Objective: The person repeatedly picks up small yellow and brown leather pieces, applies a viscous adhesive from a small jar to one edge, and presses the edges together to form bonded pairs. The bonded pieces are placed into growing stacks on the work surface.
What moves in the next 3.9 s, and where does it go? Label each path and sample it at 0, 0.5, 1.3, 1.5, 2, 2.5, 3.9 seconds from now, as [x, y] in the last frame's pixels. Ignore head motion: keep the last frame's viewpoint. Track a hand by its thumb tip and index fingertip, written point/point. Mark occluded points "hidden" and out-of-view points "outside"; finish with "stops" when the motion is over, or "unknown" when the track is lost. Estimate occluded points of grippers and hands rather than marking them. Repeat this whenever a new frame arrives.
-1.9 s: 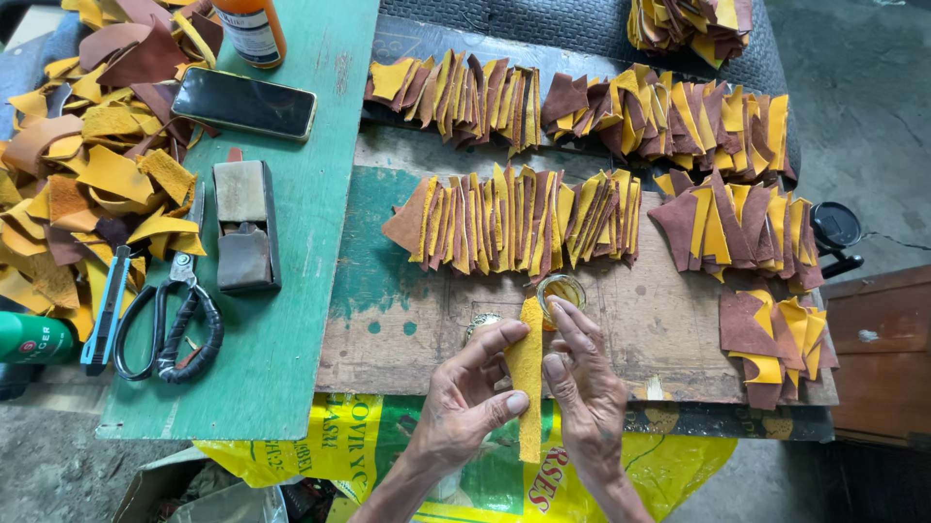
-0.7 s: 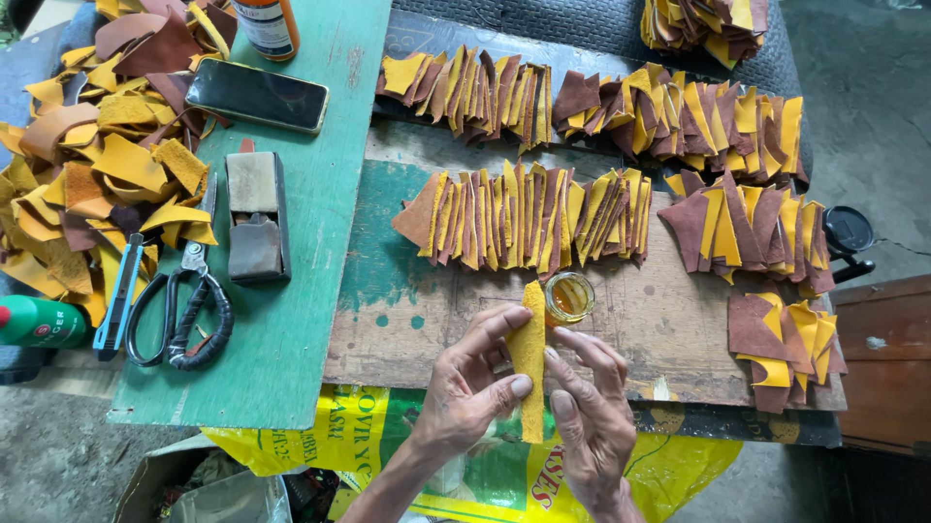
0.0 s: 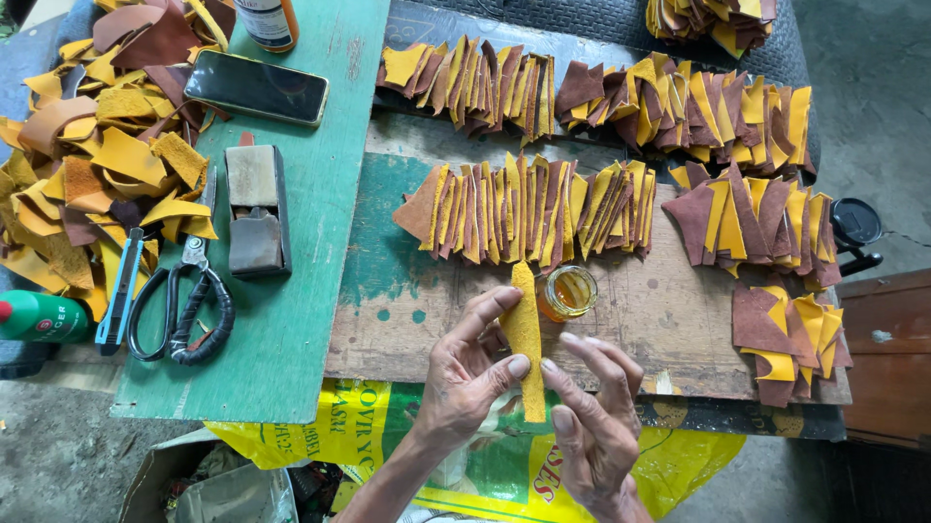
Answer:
narrow yellow leather strip: [525, 340] [526, 324] [522, 317] [502, 304] [488, 299] [415, 207] [436, 213]
left hand: [527, 363]/[516, 295] [531, 371]/[521, 297] [531, 364]/[516, 289] [515, 348]/[493, 275] [505, 338]/[477, 272] [421, 231]/[407, 185] [423, 240]/[431, 194]
right hand: [555, 401]/[546, 364] [562, 403]/[561, 343] [544, 409]/[545, 352] [537, 413]/[538, 368] [532, 405]/[537, 372] [593, 403]/[587, 367] [844, 372]/[875, 330]

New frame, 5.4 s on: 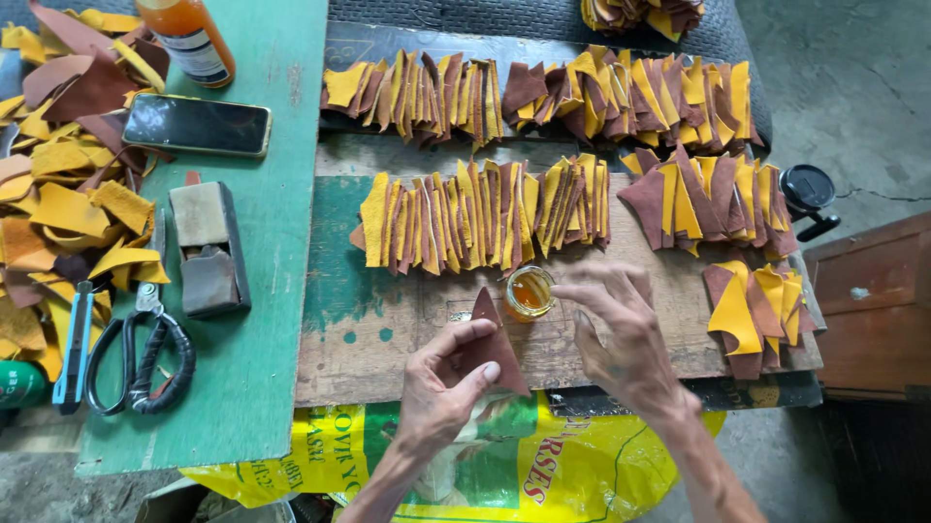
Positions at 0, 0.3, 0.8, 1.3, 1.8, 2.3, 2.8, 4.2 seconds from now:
brown triangular leather piece: [492, 346] [463, 345] [474, 351] [494, 355] [508, 358] [505, 356] [499, 346] [478, 323]
left hand: [499, 368]/[493, 326] [460, 366]/[453, 320] [471, 368]/[468, 321] [483, 378]/[483, 318] [494, 384]/[499, 322] [493, 381]/[497, 318] [490, 369]/[490, 307] [487, 350]/[462, 282]
right hand: [581, 320]/[555, 289] [566, 305]/[525, 283] [574, 308]/[542, 300] [561, 309]/[538, 311] [521, 345]/[520, 298] [523, 358]/[514, 317] [518, 376]/[513, 343] [505, 401]/[507, 349]

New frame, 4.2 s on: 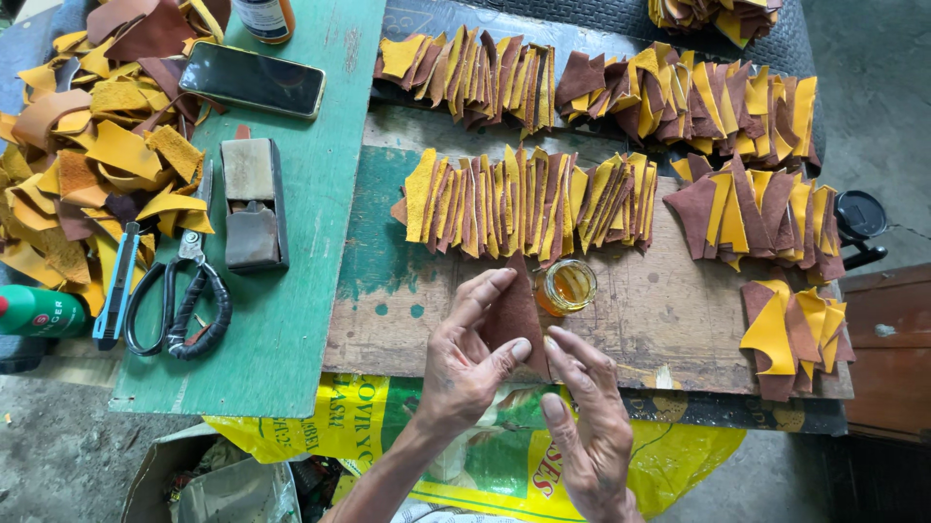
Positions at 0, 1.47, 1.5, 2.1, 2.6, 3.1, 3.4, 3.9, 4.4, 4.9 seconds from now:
brown triangular leather piece: [514, 317] [412, 197] [412, 197] [415, 198] [408, 202] stops
yellow triangular leather piece: [768, 330] [768, 330] [768, 330] [768, 330] [768, 330] [768, 330] [781, 327] [627, 325] [571, 367] [552, 362]
left hand: [530, 346]/[510, 273] [410, 206]/[418, 176] [410, 206]/[418, 176] [412, 207]/[406, 174] [376, 220]/[359, 190] [397, 257]/[385, 226] [404, 262]/[392, 232] [593, 381]/[644, 346] [581, 383]/[568, 356] [553, 377]/[559, 323]
right hand: [544, 399]/[550, 347] [605, 309]/[579, 299] [603, 309]/[577, 300] [613, 300]/[581, 296] [838, 362]/[901, 321] [773, 358]/[846, 318] [787, 352]/[878, 316] [656, 364]/[737, 281] [618, 353]/[597, 299] [578, 368]/[603, 317]

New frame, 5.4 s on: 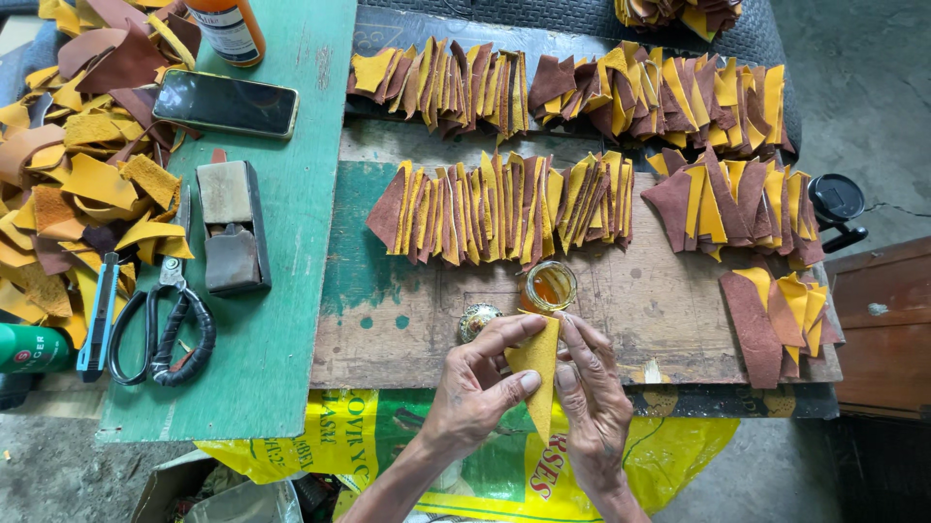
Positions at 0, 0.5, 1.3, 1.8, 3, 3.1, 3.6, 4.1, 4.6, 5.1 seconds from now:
yellow triangular leather piece: [537, 369] [531, 352] [523, 344] [512, 316] [502, 304] [502, 306] [538, 350] [480, 297] [396, 205] [398, 211]
left hand: [542, 381]/[544, 324] [532, 362]/[531, 306] [525, 353]/[520, 299] [522, 354]/[513, 297] [518, 338]/[501, 280] [515, 342]/[501, 282] [540, 387]/[545, 323] [486, 322]/[469, 269] [386, 216]/[389, 183] [393, 220]/[391, 190]
right hand: [560, 371]/[566, 324] [558, 391]/[556, 351] [550, 394]/[547, 356] [565, 400]/[562, 341] [545, 416]/[546, 374] [550, 412]/[541, 379] [569, 366]/[567, 302] [535, 431]/[521, 390] [584, 414]/[595, 371] [635, 406]/[651, 368]

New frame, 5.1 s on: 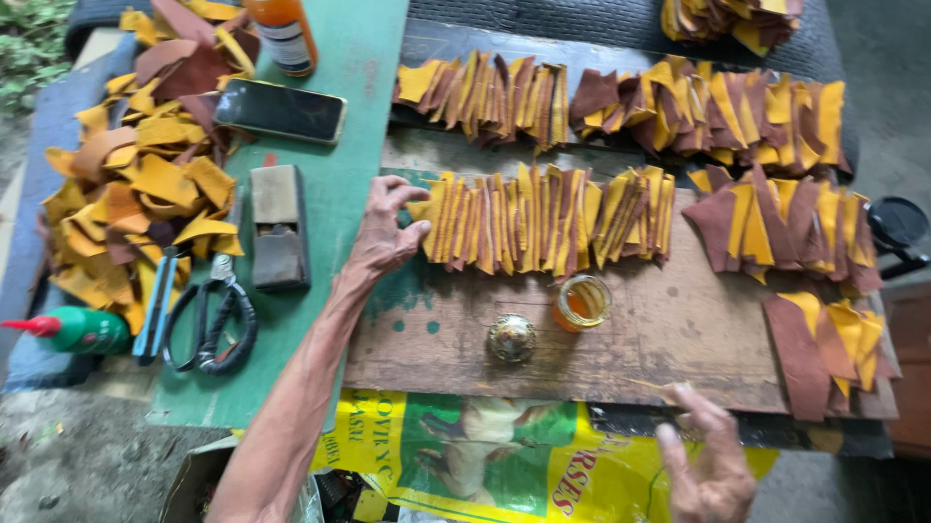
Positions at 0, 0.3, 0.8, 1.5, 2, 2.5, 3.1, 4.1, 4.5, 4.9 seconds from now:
long brown leather strip: [797, 356] [797, 356] [797, 356] [740, 382] [514, 413] [501, 410] [514, 409] [541, 402] [542, 394] [538, 387]
left hand: [425, 226]/[423, 196] [418, 227]/[422, 213] [412, 219]/[416, 203] [508, 311]/[501, 289] [511, 392]/[535, 358] [499, 386]/[514, 348] [516, 395]/[527, 346] [541, 387]/[546, 327] [542, 381]/[541, 319] [538, 376]/[530, 315]
right hand: [664, 428]/[683, 391] [878, 413]/[930, 380] [803, 409]/[896, 380] [828, 401]/outside [622, 315]/[585, 296] [623, 322]/[586, 315] [622, 312]/[592, 319] [567, 398]/[570, 353] [563, 413]/[565, 376] [587, 434]/[579, 414]

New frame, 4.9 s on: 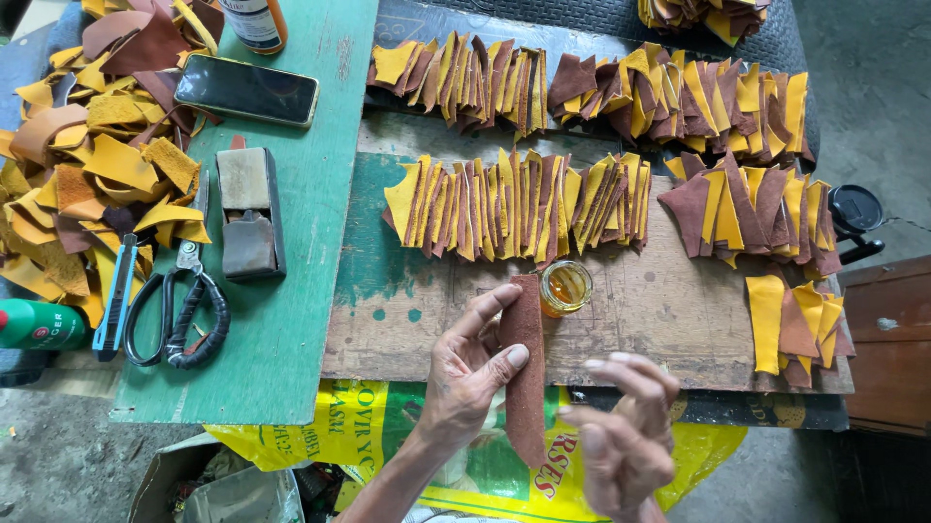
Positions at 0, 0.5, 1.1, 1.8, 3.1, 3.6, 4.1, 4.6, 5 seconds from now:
long brown leather strip: [524, 369] [511, 351] [523, 332] [522, 328] [501, 311] [500, 309] [494, 305] [394, 211] [399, 203]
left hand: [524, 356]/[514, 297] [513, 359]/[514, 320] [531, 369]/[520, 293] [531, 367]/[518, 290] [516, 350]/[491, 276] [518, 347]/[487, 272] [514, 342]/[480, 270] [398, 242]/[385, 200] [395, 213]/[395, 180]
right hand: [575, 409]/[566, 391] [583, 322]/[575, 306] [552, 376]/[553, 328] [550, 392]/[547, 340] [536, 418]/[538, 372] [586, 415]/[549, 356] [568, 418]/[537, 364] [618, 404]/[605, 372] [613, 399]/[603, 365]

